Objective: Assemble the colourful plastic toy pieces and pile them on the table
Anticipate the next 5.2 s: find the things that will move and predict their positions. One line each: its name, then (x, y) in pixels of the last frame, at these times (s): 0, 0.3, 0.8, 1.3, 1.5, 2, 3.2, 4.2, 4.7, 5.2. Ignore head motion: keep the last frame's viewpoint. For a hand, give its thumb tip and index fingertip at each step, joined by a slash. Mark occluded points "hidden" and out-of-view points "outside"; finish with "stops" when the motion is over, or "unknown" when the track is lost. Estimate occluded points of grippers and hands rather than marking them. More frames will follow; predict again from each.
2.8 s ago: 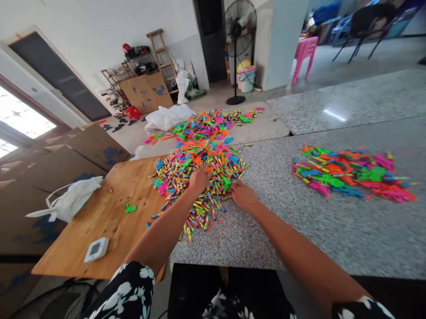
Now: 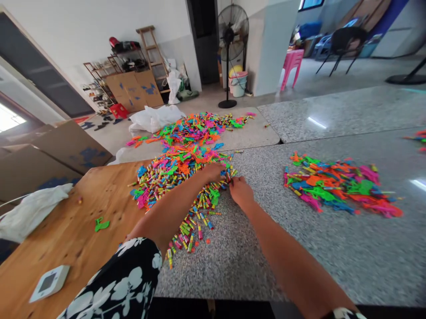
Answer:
pink toy gun: hidden hidden (210, 182) (211, 202) (211, 202) (216, 204) (344, 202) stops
small toy dart: hidden (229, 200) (237, 204) (230, 214) (230, 219) (231, 219) hidden hidden hidden hidden
green toy gun: hidden hidden hidden hidden hidden hidden hidden (217, 222) (214, 229) (231, 243)
small toy dart: hidden hidden hidden hidden hidden hidden hidden (229, 219) (226, 229) (240, 239)
right hand: (231, 184)/(233, 181) (233, 206)/(230, 199) (238, 207)/(237, 209) (222, 220)/(225, 219) (226, 221)/(229, 217) (228, 219)/(231, 216) (267, 204)/(266, 204) (229, 224)/(228, 217) (227, 236)/(224, 227) (244, 241)/(242, 236)

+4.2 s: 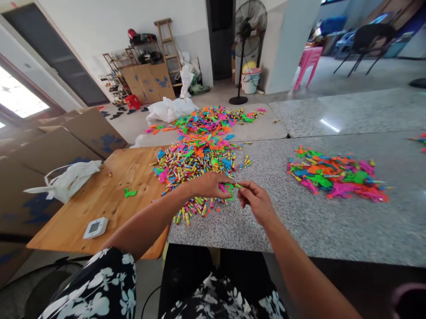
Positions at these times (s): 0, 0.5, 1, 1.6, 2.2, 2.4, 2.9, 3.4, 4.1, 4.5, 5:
green toy gun: (229, 189) (227, 193) (238, 208) hidden hidden hidden hidden hidden hidden hidden hidden
small toy dart: (239, 186) (236, 193) (246, 206) hidden hidden hidden hidden hidden hidden hidden hidden
green toy gun: hidden hidden hidden (215, 160) (206, 187) (214, 186) (215, 188) (216, 189) hidden hidden hidden
left hand: (229, 197)/(237, 189) (225, 200)/(232, 196) (237, 209)/(243, 190) (217, 162)/(216, 159) (206, 178)/(214, 177) (217, 186)/(219, 179) (215, 182)/(213, 182) (218, 181)/(214, 182) (205, 150)/(202, 140) (214, 153)/(213, 146) (208, 163)/(203, 161)
right hand: (240, 188)/(238, 186) (237, 197)/(235, 193) (249, 206)/(247, 204) (229, 187)/(230, 186) (223, 188)/(224, 190) (218, 189)/(220, 192) (225, 189)/(227, 188) (225, 190)/(227, 190) (261, 171)/(261, 172) (228, 189)/(226, 183) (228, 201)/(227, 195)

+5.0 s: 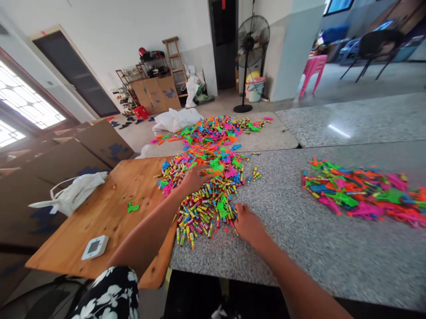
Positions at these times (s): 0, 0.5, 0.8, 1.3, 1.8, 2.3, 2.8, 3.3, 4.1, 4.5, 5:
orange toy gun: hidden (194, 196) (210, 201) (223, 207) (230, 211) (243, 213) hidden hidden hidden hidden hidden
small toy dart: hidden (242, 209) (235, 210) (235, 213) (240, 216) (254, 213) hidden hidden hidden hidden hidden
pink toy gun: hidden hidden hidden hidden hidden hidden hidden (204, 219) (218, 240) (221, 240) (224, 236)
small toy dart: hidden hidden hidden hidden hidden hidden (231, 226) (230, 218) (229, 221) (236, 218) (237, 219)
left hand: (214, 177)/(209, 174) (204, 194)/(201, 203) (209, 206)/(207, 208) (222, 213)/(219, 217) (230, 215)/(229, 221) (232, 218)/(227, 214) (212, 207)/(205, 204) (214, 218)/(207, 215) (227, 242)/(223, 239) (230, 241)/(221, 238) (229, 238)/(220, 235)
right hand: (237, 219)/(236, 211) (238, 214)/(238, 215) (234, 217)/(237, 211) (236, 214)/(234, 210) (240, 212)/(240, 214) (257, 207)/(259, 212) (229, 231)/(232, 228) (229, 220)/(231, 220) (231, 221)/(228, 217) (233, 222)/(231, 216) (235, 223)/(232, 217)

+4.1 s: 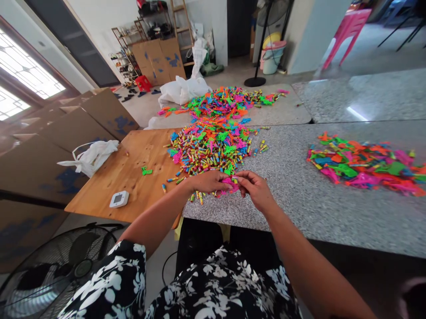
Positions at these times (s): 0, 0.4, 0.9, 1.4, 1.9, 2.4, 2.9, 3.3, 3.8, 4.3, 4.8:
pink toy gun: (228, 185) (231, 186) (231, 185) (235, 197) (273, 173) (312, 149) stops
small toy dart: (236, 179) (242, 177) (243, 178) (247, 190) hidden hidden hidden hidden hidden hidden hidden
green toy gun: (229, 169) (229, 169) (229, 169) (229, 169) (231, 169) (229, 166) (232, 174) (231, 171) (235, 176) (240, 179) hidden
blue-tipped toy dart: hidden hidden hidden hidden (258, 178) (241, 167) (244, 166) (243, 170) (244, 176) (246, 180) hidden
left hand: (234, 194)/(229, 192) (236, 193)/(227, 193) (235, 191)/(227, 191) (240, 194)/(233, 196) (234, 176)/(227, 169) (232, 170)/(229, 169) (236, 180)/(234, 176) (237, 177)/(234, 175) (236, 184)/(238, 182) (239, 189)/(239, 188) (234, 163)/(227, 160)
right hand: (238, 178)/(235, 177) (240, 180)/(237, 176) (241, 181)/(239, 177) (249, 194)/(246, 190) (255, 178)/(256, 176) (242, 169)/(243, 169) (247, 168)/(245, 166) (245, 170)/(245, 171) (245, 171)/(247, 176) (245, 173)/(248, 180) (258, 177)/(258, 174)

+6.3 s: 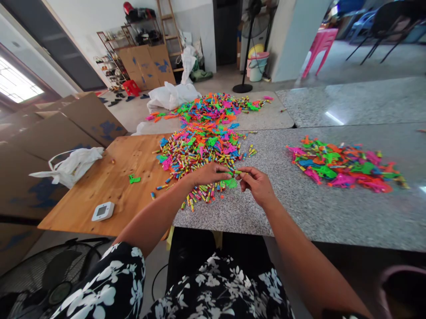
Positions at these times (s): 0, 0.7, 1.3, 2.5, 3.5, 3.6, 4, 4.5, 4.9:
green toy gun: (231, 182) (259, 173) hidden hidden hidden hidden hidden hidden hidden
small toy dart: (238, 173) (269, 171) hidden hidden hidden hidden hidden hidden hidden
green toy gun: hidden hidden hidden (218, 168) (228, 167) (230, 167) stops
small toy dart: hidden hidden (250, 148) (231, 176) (239, 170) (240, 172) (243, 173) (244, 175) (242, 178)
left hand: (232, 178)/(233, 181) (232, 163)/(230, 165) (214, 145)/(213, 144) (224, 163)/(220, 166) (232, 160)/(229, 164) (234, 160)/(231, 164) (236, 161)/(233, 165) (238, 162)/(234, 166) (238, 164)/(233, 168)
right hand: (240, 174)/(238, 171) (273, 173)/(272, 171) (252, 157)/(250, 152) (232, 177)/(233, 174) (244, 171)/(243, 170) (243, 172)/(242, 171) (245, 174)/(244, 172) (247, 173)/(246, 177) (245, 176)/(246, 180)

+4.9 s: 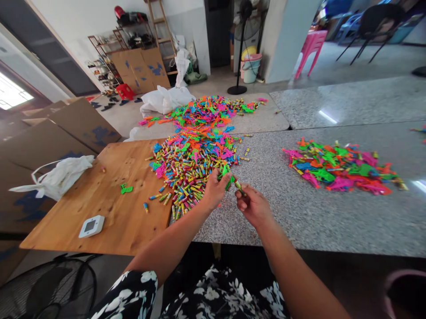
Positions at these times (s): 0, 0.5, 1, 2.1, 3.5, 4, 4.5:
green toy gun: (228, 177) (234, 185) hidden hidden hidden hidden hidden
small toy dart: hidden hidden (246, 159) (217, 185) hidden hidden hidden
orange toy gun: hidden hidden hidden hidden (194, 145) (205, 157) (207, 208)
small toy dart: hidden hidden hidden hidden hidden (240, 160) (234, 203)
left hand: (234, 172)/(228, 176) (237, 172)/(233, 178) (198, 154)/(193, 154) (218, 197)/(215, 202) (200, 148)/(194, 142) (202, 173)/(207, 165) (203, 195)/(199, 189)
right hand: (242, 185)/(242, 188) (244, 186)/(245, 189) (251, 160)/(249, 159) (219, 186)/(218, 184) (266, 157)/(264, 155) (241, 161)/(243, 160) (232, 206)/(233, 204)

